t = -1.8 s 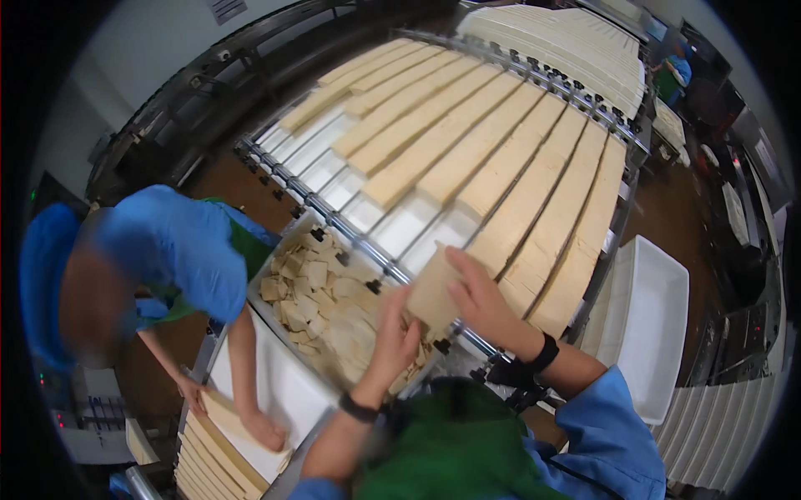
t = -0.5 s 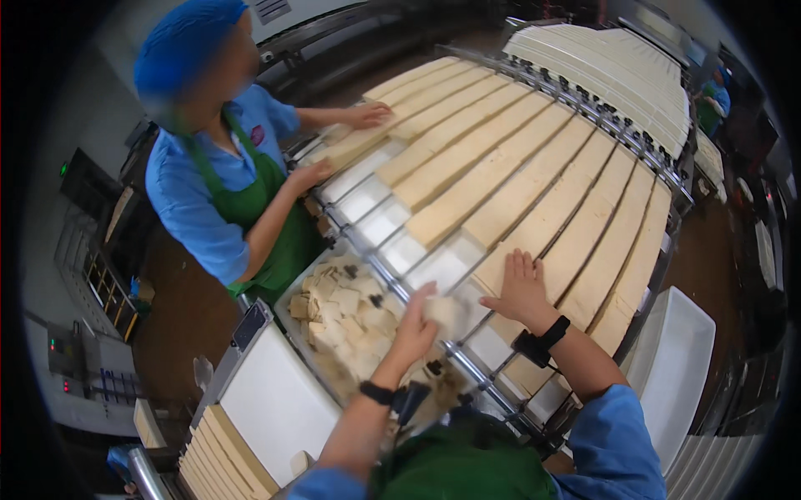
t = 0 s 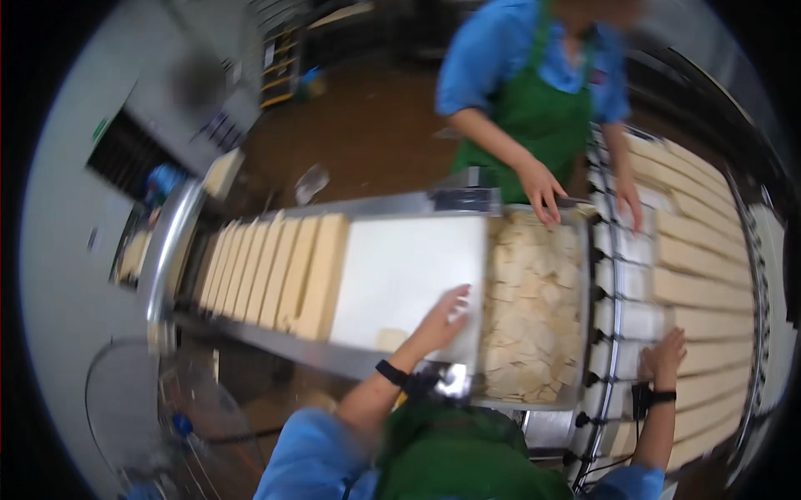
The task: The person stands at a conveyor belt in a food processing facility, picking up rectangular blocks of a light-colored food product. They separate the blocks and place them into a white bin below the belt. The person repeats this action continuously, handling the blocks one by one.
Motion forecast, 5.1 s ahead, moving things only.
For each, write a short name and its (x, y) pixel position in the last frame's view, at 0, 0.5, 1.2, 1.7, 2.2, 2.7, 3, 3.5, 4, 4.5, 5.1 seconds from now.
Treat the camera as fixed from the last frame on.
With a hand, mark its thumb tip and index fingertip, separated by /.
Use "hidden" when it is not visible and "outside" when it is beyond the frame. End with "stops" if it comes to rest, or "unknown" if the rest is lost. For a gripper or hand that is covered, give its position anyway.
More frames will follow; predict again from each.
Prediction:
long beige wafer block: (325, 276) (338, 274) (368, 281) (508, 299) (605, 301) (586, 305) (634, 352) (630, 356) (658, 349) hidden hidden
left hand: (465, 318)/(462, 287) (346, 334)/(314, 324) (353, 344)/(331, 319) (442, 327)/(435, 288) (569, 310)/(584, 279) (549, 308)/(562, 279) (603, 358)/(620, 328) (603, 353)/(612, 324) (491, 320)/(487, 286) (308, 322)/(284, 323) (326, 325)/(296, 318)
right hand: (647, 353)/(679, 329) (416, 279)/(420, 254) (374, 242)/(399, 226) (555, 279)/(592, 290) (636, 295)/(654, 297) (606, 301)/(621, 289) (650, 347)/(655, 336) (643, 353)/(660, 345) (615, 351)/(650, 336) (500, 298)/(509, 273) (308, 242)/(320, 222)

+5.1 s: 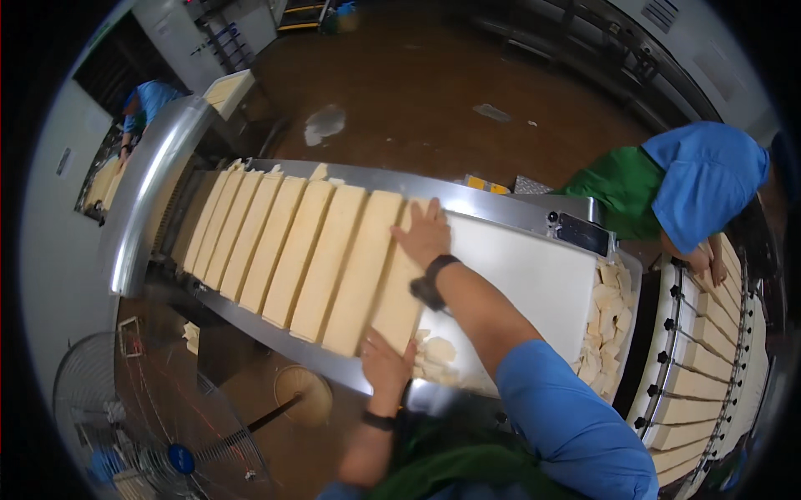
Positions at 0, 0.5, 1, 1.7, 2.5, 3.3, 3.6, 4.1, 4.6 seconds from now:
long beige wafer block: (404, 282) (545, 299) (681, 356) (690, 348) (701, 457) (718, 464) stops
handful of wafer scraps: (436, 359) (436, 359) (436, 359) (436, 359) (436, 359) (436, 359) (436, 359) (501, 369) (544, 363)
small wafer offcut: hidden hidden hidden hidden hidden (650, 425) (624, 402) hidden hidden
left hand: (411, 344)/(368, 329) (468, 350)/(453, 316) (611, 344)/(635, 308) (628, 326)/(643, 290) (621, 450)/(647, 429) (634, 432)/(654, 415) (617, 398)/(635, 377) (503, 361)/(468, 348) (546, 359)/(535, 347)
right hand: (402, 228)/(420, 203) (545, 265)/(582, 265) (682, 333)/(685, 348) (674, 320)/(682, 324) (661, 435)/(664, 429) (642, 438)/(657, 428) (640, 438)/(641, 431) (627, 436)/(637, 427) (629, 428)/(631, 423)

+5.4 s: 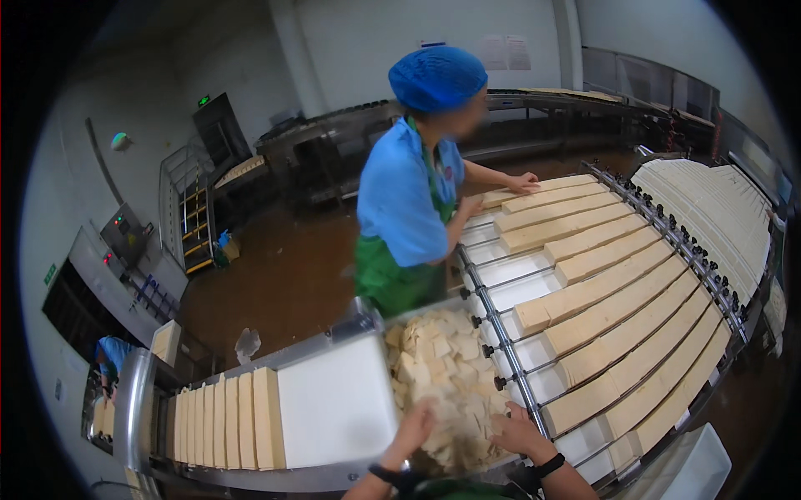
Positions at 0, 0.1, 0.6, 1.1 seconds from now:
left hand: (435, 417)/(435, 402) (426, 400)/(425, 384) (398, 400)/(394, 384) (369, 413)/(379, 391)
right hand: (492, 440)/(494, 419) (491, 440)/(494, 417) (493, 440)/(495, 415) (532, 390)/(536, 369)

